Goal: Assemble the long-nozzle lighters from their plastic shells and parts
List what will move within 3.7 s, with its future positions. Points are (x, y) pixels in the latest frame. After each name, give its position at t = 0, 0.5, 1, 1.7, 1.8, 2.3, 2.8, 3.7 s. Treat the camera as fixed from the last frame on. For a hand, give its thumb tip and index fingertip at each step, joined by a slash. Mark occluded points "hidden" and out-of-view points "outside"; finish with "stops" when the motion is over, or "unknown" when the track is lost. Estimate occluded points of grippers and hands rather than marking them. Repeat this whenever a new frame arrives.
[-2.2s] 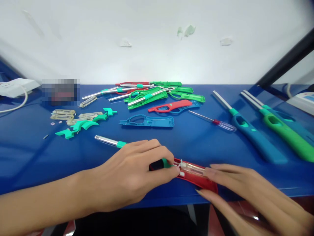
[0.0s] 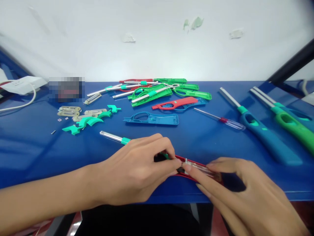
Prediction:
open red lighter with metal nozzle and green trigger: (178, 166) (178, 166) (176, 166) (174, 166) (175, 166) (173, 167) (172, 167) (171, 170)
left hand: (172, 165)/(179, 167) (175, 167)/(178, 166) (173, 163)/(176, 164) (177, 169)/(177, 162) (177, 170)/(178, 163) (174, 171)/(178, 166) (174, 175)/(178, 169) (178, 169)/(181, 163)
right hand: (215, 185)/(187, 170) (210, 187)/(198, 170) (210, 188)/(196, 171) (214, 186)/(197, 170) (213, 186)/(198, 169) (230, 168)/(216, 147) (173, 109)/(170, 100) unknown

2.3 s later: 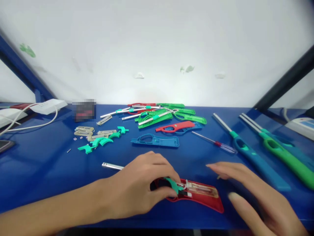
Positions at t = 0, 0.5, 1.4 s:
right hand: (227, 192)/(213, 170) (175, 132)/(171, 124) unknown

